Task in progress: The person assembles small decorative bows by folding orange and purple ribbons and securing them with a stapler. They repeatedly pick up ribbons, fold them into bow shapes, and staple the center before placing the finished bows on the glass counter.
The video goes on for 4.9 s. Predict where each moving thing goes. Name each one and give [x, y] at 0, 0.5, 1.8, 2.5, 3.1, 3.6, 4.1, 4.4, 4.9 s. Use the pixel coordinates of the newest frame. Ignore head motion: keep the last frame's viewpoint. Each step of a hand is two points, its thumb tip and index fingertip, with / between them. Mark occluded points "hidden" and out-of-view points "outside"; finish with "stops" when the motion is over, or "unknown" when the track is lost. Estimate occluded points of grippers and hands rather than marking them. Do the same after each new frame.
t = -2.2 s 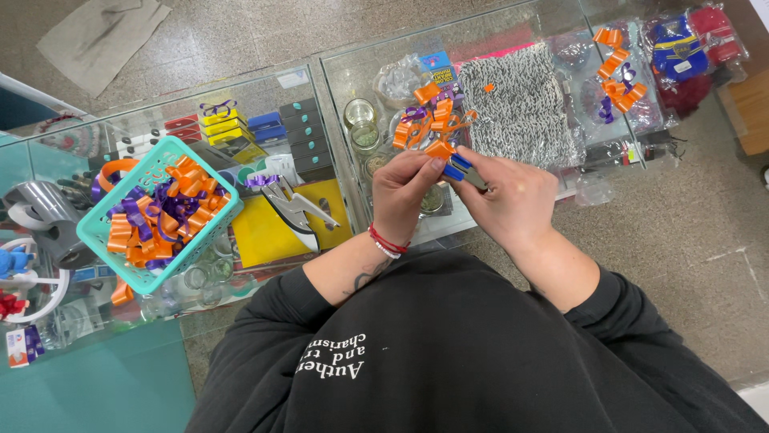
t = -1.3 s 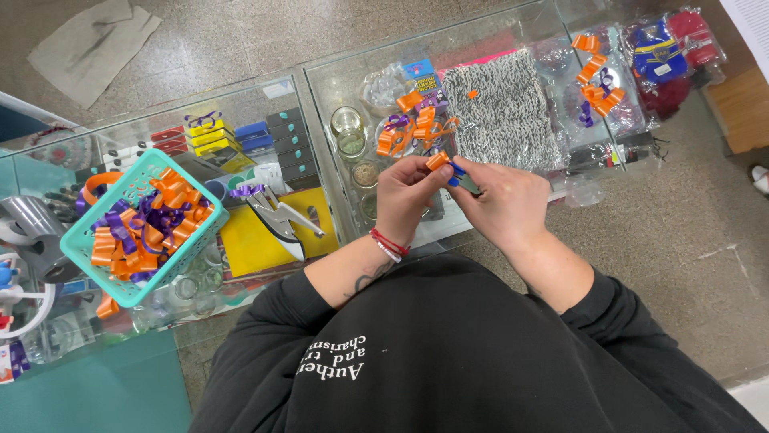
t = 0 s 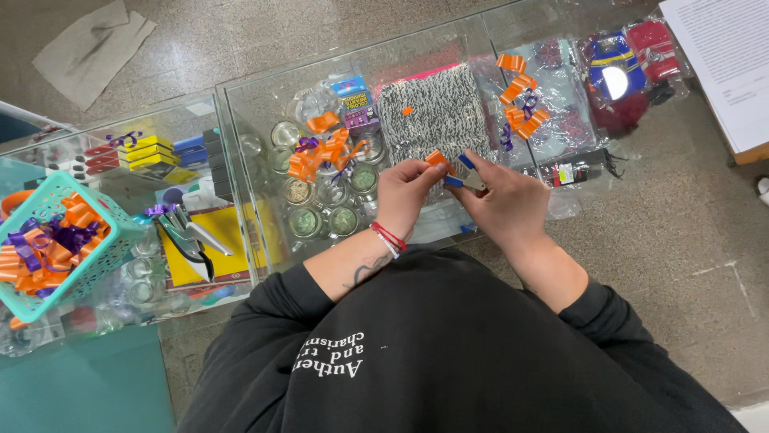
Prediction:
small blue stapler: [466, 176] [490, 178] [507, 177] [359, 219] [325, 212] [323, 215] stops
orange ribbon bow: [436, 159] [419, 137] [384, 133] stops
purple ribbon bow: [506, 137] [506, 137] [460, 143] [342, 183] [308, 206] [300, 215] [299, 216] [303, 212] [308, 205]
left hand: [447, 164]/[441, 171] [417, 142]/[410, 146] [463, 146]/[456, 142] [333, 172]/[337, 161] [298, 210]/[304, 188] [294, 216]/[299, 191] [298, 217]/[300, 190] [302, 215]/[301, 190] [301, 206]/[299, 181]
right hand: [454, 186]/[466, 158] [472, 189]/[485, 161] [484, 182]/[507, 159] [345, 228]/[344, 201] [332, 219]/[313, 191] [333, 223]/[315, 197] [328, 223]/[314, 204] [328, 222]/[315, 205] [323, 225]/[312, 198]

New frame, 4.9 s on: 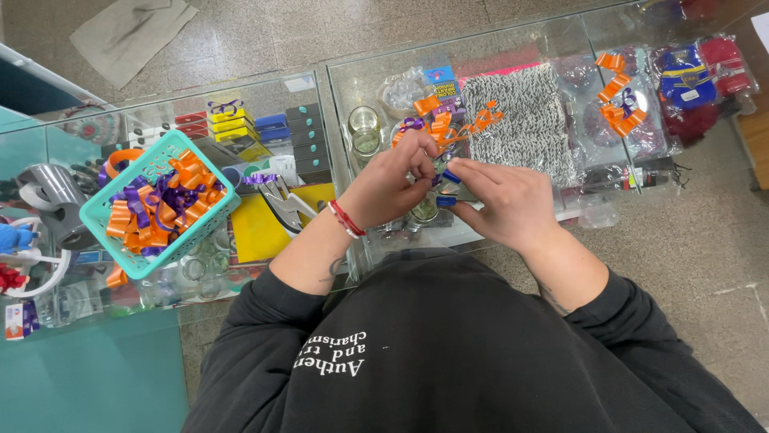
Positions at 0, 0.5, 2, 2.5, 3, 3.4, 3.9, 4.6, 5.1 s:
small blue stapler: [453, 190] [458, 188] [617, 161] [590, 165] [528, 185] [473, 191] stops
purple ribbon bow: [437, 178] [432, 161] [459, 122] stops
orange ribbon bow: [614, 87] [614, 87] [609, 82] [545, 132] [463, 177] [449, 187] [445, 186] [449, 189] [448, 182]
left hand: [427, 180]/[435, 152] [422, 173]/[428, 145] [611, 97]/[602, 86] [530, 103]/[539, 134] [457, 162]/[458, 169] [449, 178]/[447, 183] [445, 178]/[452, 187] [454, 181]/[456, 192] [450, 177]/[450, 188]
right hand: [451, 198]/[452, 169] [453, 199]/[454, 168] [619, 170]/[603, 157] [582, 180]/[578, 160] [510, 203]/[516, 172] [465, 204]/[469, 172] [463, 204]/[468, 171] [464, 203]/[470, 182] [463, 202]/[471, 170]

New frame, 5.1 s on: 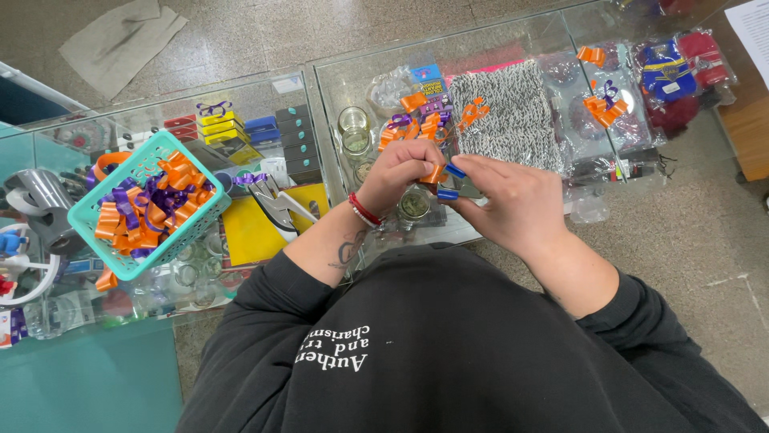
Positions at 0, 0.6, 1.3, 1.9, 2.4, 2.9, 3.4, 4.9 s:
small blue stapler: [457, 184] [453, 183] [451, 187] [452, 186] [448, 189] [470, 193] [532, 174] [586, 151]
orange ribbon bow: [433, 174] [431, 178] [431, 177] [433, 171] [424, 175] [431, 175] [444, 127] [454, 114]
left hand: [435, 169]/[436, 181] [434, 172]/[435, 184] [436, 173]/[436, 183] [444, 179]/[435, 180] [434, 179]/[432, 182] [426, 169]/[433, 179] [456, 138]/[449, 134] [528, 140]/[527, 134]
right hand: [449, 194]/[455, 161] [445, 193]/[450, 163] [445, 192]/[448, 170] [448, 191]/[449, 171] [441, 195]/[444, 169] [456, 197]/[466, 163] [513, 184]/[528, 161] [578, 154]/[575, 147]

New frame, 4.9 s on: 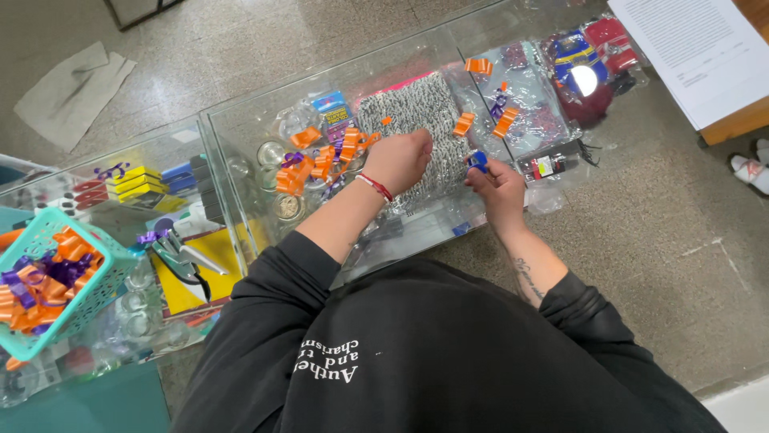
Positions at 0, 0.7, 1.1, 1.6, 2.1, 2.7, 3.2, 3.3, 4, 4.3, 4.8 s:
small blue stapler: [478, 164] [485, 166] [451, 173] [345, 215] [325, 225] [326, 225] [327, 224] [328, 223] [325, 226] stops
orange ribbon bow: [464, 124] [467, 116] [396, 158] [297, 221] [264, 235] stops
left hand: [427, 157]/[426, 151] [467, 127]/[462, 116] [408, 167]/[400, 155] [323, 206]/[326, 180] [307, 217]/[308, 190] [307, 217]/[306, 185] stops
right hand: [469, 169]/[471, 159] [477, 171]/[475, 169] [441, 187]/[447, 172] [335, 229]/[335, 200] [324, 236]/[316, 209] [325, 237]/[317, 208] [327, 233]/[320, 208] [329, 231]/[322, 208] [324, 234]/[316, 205] stops

